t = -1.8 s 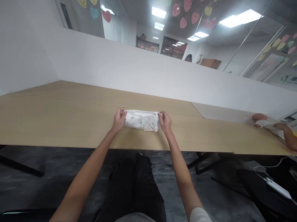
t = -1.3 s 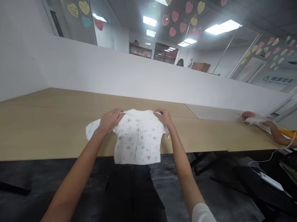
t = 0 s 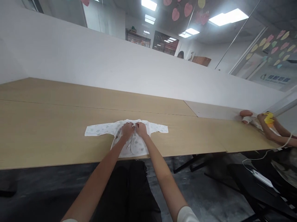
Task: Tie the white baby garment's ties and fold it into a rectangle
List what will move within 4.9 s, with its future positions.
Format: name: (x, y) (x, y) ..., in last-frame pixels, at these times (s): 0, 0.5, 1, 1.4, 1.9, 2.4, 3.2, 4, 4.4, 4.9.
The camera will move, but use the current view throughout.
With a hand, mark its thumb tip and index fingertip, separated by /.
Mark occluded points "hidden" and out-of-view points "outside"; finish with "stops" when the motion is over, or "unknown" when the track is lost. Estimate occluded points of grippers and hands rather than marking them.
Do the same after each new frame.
left hand: (134, 126)/(134, 126) (132, 126)/(133, 126) (133, 126)/(134, 124) (130, 128)/(134, 125) (130, 129)/(132, 127) (133, 132)/(133, 133) (132, 130)/(134, 131) (131, 132)/(132, 131) (132, 138)/(131, 138) (132, 138)/(131, 140)
right hand: (138, 125)/(135, 125) (136, 126)/(134, 126) (136, 127)/(133, 128) (137, 127)/(134, 128) (139, 128)/(136, 128) (136, 131)/(135, 131) (137, 131)/(136, 132) (139, 131)/(138, 134) (134, 139)/(133, 139) (136, 140)/(135, 141)

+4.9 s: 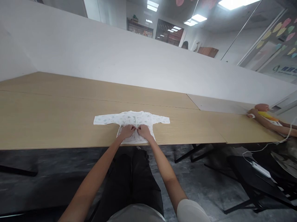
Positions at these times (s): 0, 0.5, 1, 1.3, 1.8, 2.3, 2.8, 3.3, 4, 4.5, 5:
left hand: (134, 128)/(134, 129) (136, 128)/(137, 129) (137, 129)/(137, 129) (134, 127)/(135, 128) (120, 125)/(122, 125) (134, 117)/(135, 116) (135, 116)/(137, 116) stops
right hand: (138, 129)/(137, 131) (139, 129)/(137, 131) (140, 128)/(140, 132) (144, 127)/(143, 129) (148, 124)/(147, 127) (139, 117)/(137, 117) stops

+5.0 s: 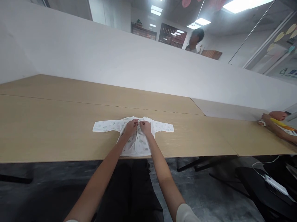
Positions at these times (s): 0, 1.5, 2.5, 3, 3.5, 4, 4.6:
left hand: (137, 124)/(139, 121) (139, 129)/(140, 130) (137, 128)/(136, 128) (137, 127)/(136, 125) (137, 129)/(137, 128) (133, 134)/(137, 133) (139, 137)/(139, 137)
right hand: (141, 123)/(139, 124) (142, 130)/(140, 131) (139, 129)/(139, 131) (139, 128)/(138, 131) (140, 128)/(140, 133) (137, 135)/(138, 136) (142, 136)/(140, 139)

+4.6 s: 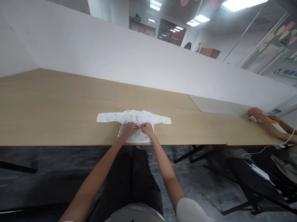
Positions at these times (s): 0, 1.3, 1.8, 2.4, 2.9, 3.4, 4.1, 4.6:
left hand: (139, 127)/(138, 128) (138, 126)/(139, 128) (137, 126)/(137, 128) (135, 128)/(137, 127) (132, 133)/(133, 128) (139, 142)/(141, 135) (136, 130)/(137, 127) (123, 117)/(124, 115)
right hand: (142, 127)/(140, 129) (140, 127)/(139, 127) (140, 127)/(139, 130) (142, 126)/(141, 129) (146, 128)/(146, 126) (141, 117)/(140, 113) (139, 126)/(138, 126) (147, 116)/(146, 116)

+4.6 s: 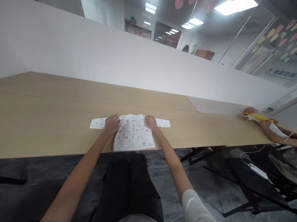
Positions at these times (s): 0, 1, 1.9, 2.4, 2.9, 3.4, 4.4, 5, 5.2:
white patterned baby shirt: (134, 132) (134, 121) (134, 130) stops
left hand: (120, 121)/(120, 119) (107, 118)/(109, 117) (106, 137)/(111, 135) (120, 139)/(121, 133) (130, 142)/(131, 134) (137, 151)/(139, 142) (134, 131)/(134, 128) (131, 134)/(133, 130) (131, 135)/(133, 132)
right hand: (145, 120)/(143, 120) (157, 120)/(158, 124) (163, 137)/(159, 135) (154, 137)/(152, 132) (167, 133)/(170, 132) (167, 132)/(168, 128) (137, 137)/(136, 130) (145, 138)/(147, 132) (147, 135)/(148, 130)

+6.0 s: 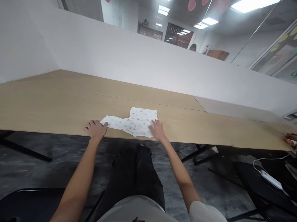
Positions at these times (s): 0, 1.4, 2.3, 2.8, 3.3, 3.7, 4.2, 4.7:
white patterned baby shirt: (142, 122) (142, 122) (142, 124) (142, 123) (142, 124) (142, 128) (142, 121) (142, 122)
left hand: (106, 123)/(98, 122) (131, 130)/(134, 125) (132, 129)/(135, 124) (134, 131)/(136, 131) (124, 130)/(130, 128) (125, 135)/(128, 134) (127, 116)/(128, 119) (129, 115)/(127, 115)
right hand: (150, 126)/(151, 122) (145, 121)/(146, 121) (147, 129)/(144, 124) (147, 130)/(145, 131) (158, 131)/(152, 130) (161, 135)/(156, 135) (159, 119)/(157, 119) (157, 120)/(158, 117)

